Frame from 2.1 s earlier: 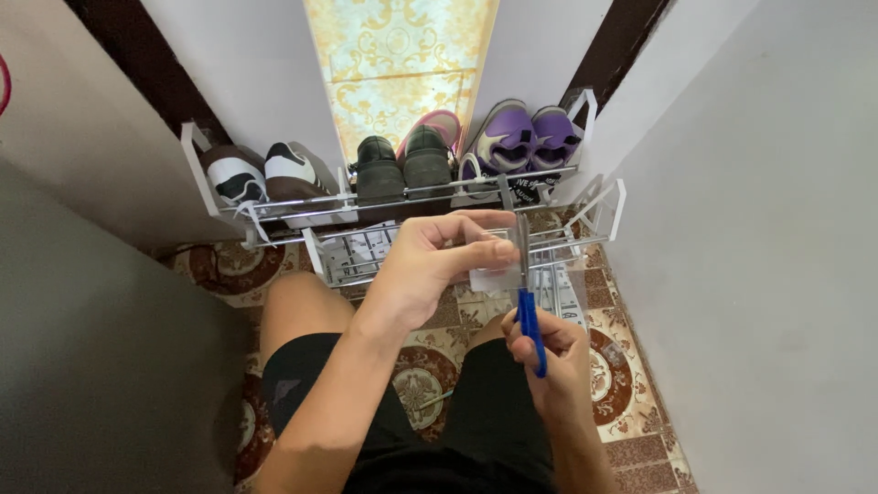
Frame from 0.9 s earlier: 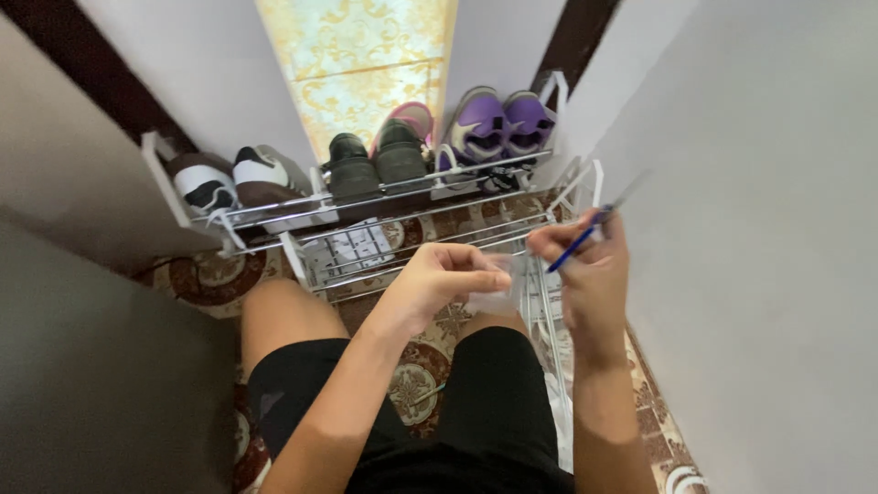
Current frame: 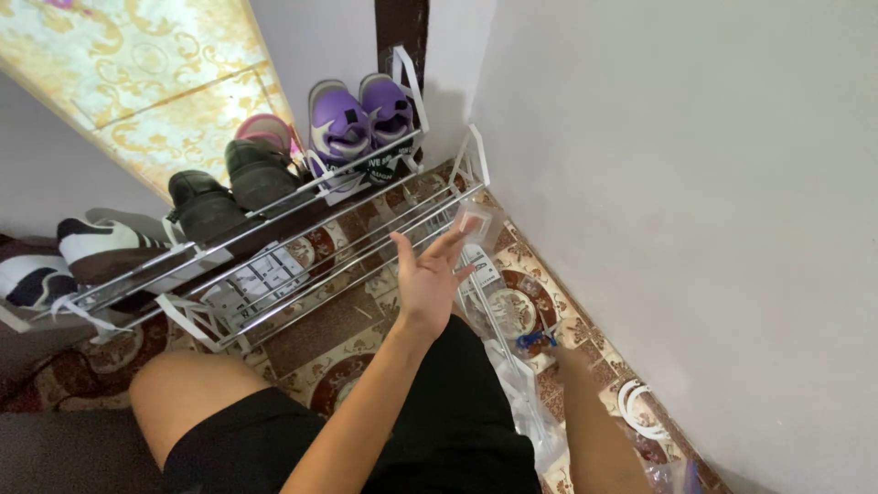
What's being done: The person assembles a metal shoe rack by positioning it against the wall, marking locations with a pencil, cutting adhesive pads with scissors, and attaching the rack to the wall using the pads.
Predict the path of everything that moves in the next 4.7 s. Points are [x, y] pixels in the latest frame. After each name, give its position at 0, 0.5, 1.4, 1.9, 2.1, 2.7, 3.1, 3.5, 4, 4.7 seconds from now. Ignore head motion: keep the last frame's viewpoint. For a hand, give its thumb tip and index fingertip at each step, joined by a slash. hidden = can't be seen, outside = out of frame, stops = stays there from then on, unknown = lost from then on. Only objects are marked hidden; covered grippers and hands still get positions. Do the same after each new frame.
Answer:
clear adhesive hook pad: [475, 224] [350, 187] outside outside outside outside outside outside outside outside
white door with dark trim and floral panel: [165, 89] [165, 89] [165, 89] [165, 89] [165, 89] [165, 89] [165, 89] outside outside outside
left hand: [395, 235]/[474, 228] [252, 219]/[341, 189] outside outside outside outside outside outside outside outside
right hand: [540, 346]/[546, 354] [411, 183]/[382, 191] outside outside outside outside outside outside outside outside

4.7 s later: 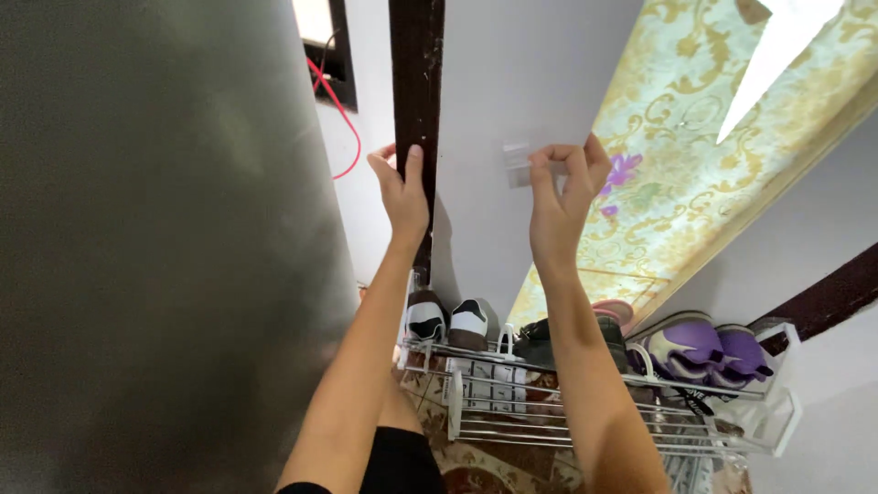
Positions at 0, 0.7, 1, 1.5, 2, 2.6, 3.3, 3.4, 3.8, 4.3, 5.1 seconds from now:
clear adhesive hook pad: [517, 162] [489, 170] [423, 192] [413, 199] [407, 204] [392, 188] [393, 187] [395, 198] [402, 225] [542, 310] [618, 423]
empty metal shoe rack with white ends: [604, 419] [604, 419] [604, 419] [604, 419] [604, 419] [604, 419] [604, 419] [604, 419] [604, 419] [604, 419] [592, 452]
white door with dark trim and floral panel: [661, 172] [617, 159] [611, 161] [592, 155] [597, 166] [599, 170] [602, 171] [601, 167] [599, 168] [654, 249] [654, 249]
left hand: [420, 146]/[403, 148] [394, 158]/[392, 150] [397, 161]/[394, 146] [393, 163]/[383, 141] [380, 153]/[416, 146] [381, 158]/[417, 171] [387, 168]/[419, 182] [386, 169]/[419, 178] [382, 183]/[413, 189] [380, 276]/[378, 279] [472, 455]/[452, 439]
right hand: [537, 156]/[541, 159] [516, 169]/[514, 169] [447, 173]/[446, 158] [427, 188]/[430, 186] [427, 193]/[430, 195] [410, 175]/[415, 180] [412, 175]/[417, 176] [413, 187]/[418, 189] [418, 214]/[423, 211] [556, 309]/[554, 304] [643, 428]/[642, 429]

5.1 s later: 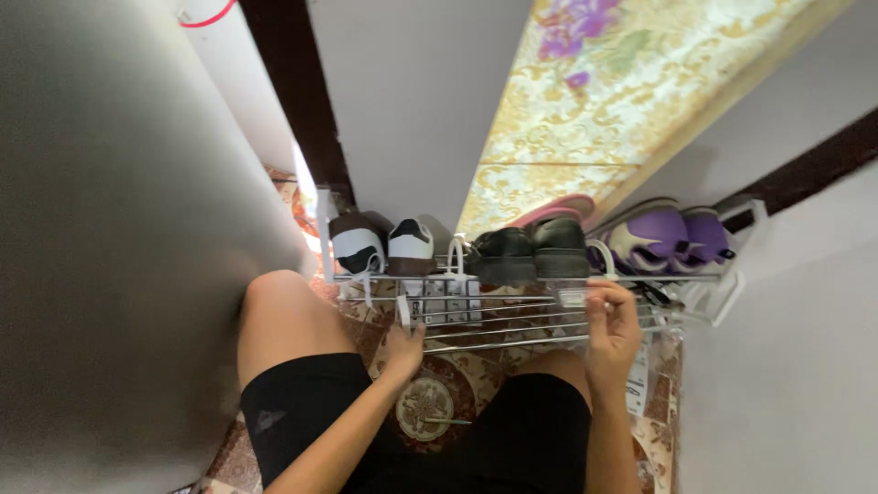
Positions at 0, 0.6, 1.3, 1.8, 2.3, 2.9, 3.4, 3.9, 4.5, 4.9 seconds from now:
clear adhesive hook pad: [571, 294] [687, 328] [745, 355] [822, 201] [699, 105] [387, 216] [347, 372] [475, 400] [499, 404] [506, 402]
empty metal shoe rack with white ends: [542, 318] [632, 367] outside hidden hidden hidden outside outside outside hidden
left hand: [427, 328]/[406, 315] [467, 340]/[439, 300] [385, 254]/[380, 215] [370, 264]/[328, 140] [317, 236]/[282, 124] [346, 386]/[225, 265] outside/[382, 480] outside/[402, 454] [402, 492]/[409, 418] [399, 492]/[410, 415]
right hand: [595, 297]/[594, 297] [685, 348]/[691, 336] [742, 354]/[787, 372] [793, 225]/[876, 225] [736, 129]/[795, 94] [446, 216]/[432, 204] [460, 383]/[423, 340] [570, 419]/[519, 404] [586, 417]/[555, 396] [591, 405]/[561, 384]

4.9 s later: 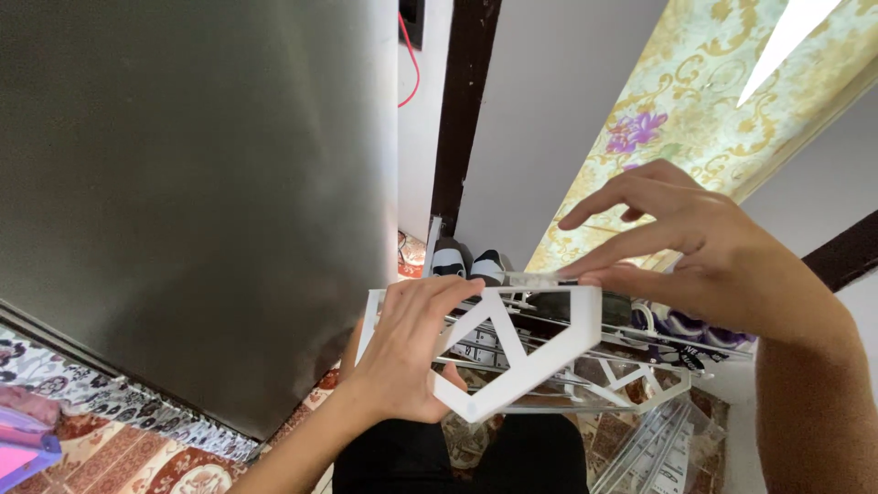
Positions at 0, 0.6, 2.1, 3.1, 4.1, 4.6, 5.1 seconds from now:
clear adhesive hook pad: [535, 281] [511, 255] [513, 242] [482, 267] [465, 109] [466, 47] [475, 28]
empty metal shoe rack with white ends: [535, 360] [553, 362] [571, 382] [565, 392] [622, 316] [646, 224] [653, 215]
left hand: [444, 369]/[471, 286] [443, 370]/[454, 276] [481, 363]/[461, 272] [505, 352]/[479, 264] [467, 166]/[456, 121] [461, 80]/[453, 44] [474, 70]/[463, 18]
right hand: [590, 292]/[572, 270] [564, 258]/[548, 244] [550, 241]/[540, 238] [499, 327]/[506, 270] [647, 305]/[684, 334] [629, 180]/[670, 201] [628, 176]/[660, 196]

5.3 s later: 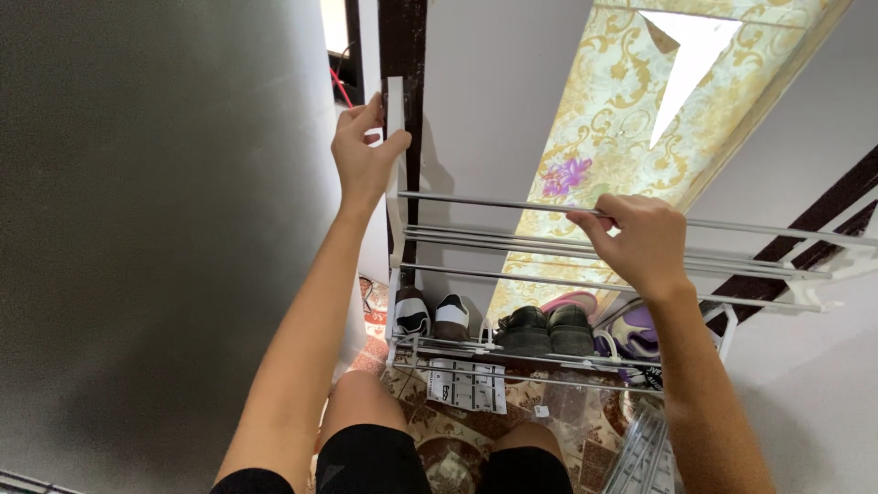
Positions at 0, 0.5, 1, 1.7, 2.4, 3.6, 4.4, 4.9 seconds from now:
left hand: [406, 135]/[383, 91] [390, 134]/[372, 94] [388, 138]/[378, 96] [391, 133]/[374, 94] stops

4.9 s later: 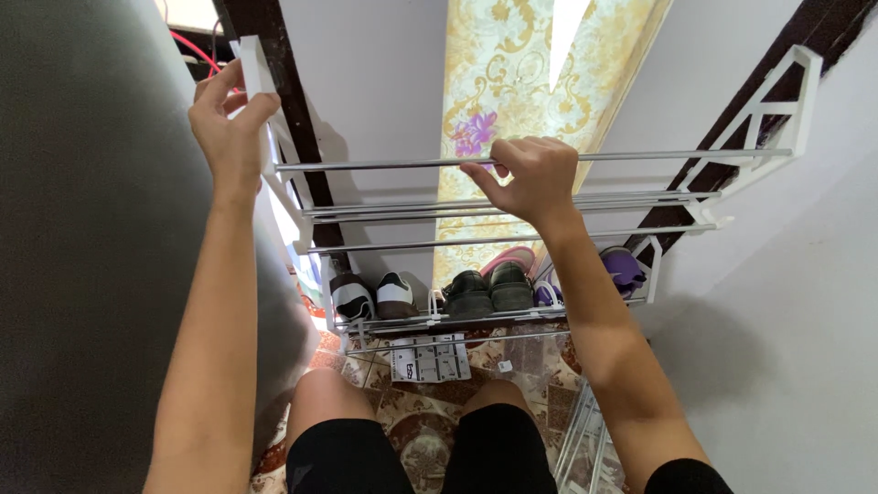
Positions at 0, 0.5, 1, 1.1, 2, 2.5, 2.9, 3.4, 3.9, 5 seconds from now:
left hand: [272, 102]/[248, 62] [272, 104]/[246, 67] [276, 102]/[248, 58] [275, 103]/[249, 59] [279, 99]/[249, 54] [280, 99]/[250, 55] [282, 98]/[248, 51] [236, 68]/[245, 60] [250, 67]/[243, 46] [245, 65]/[257, 44]

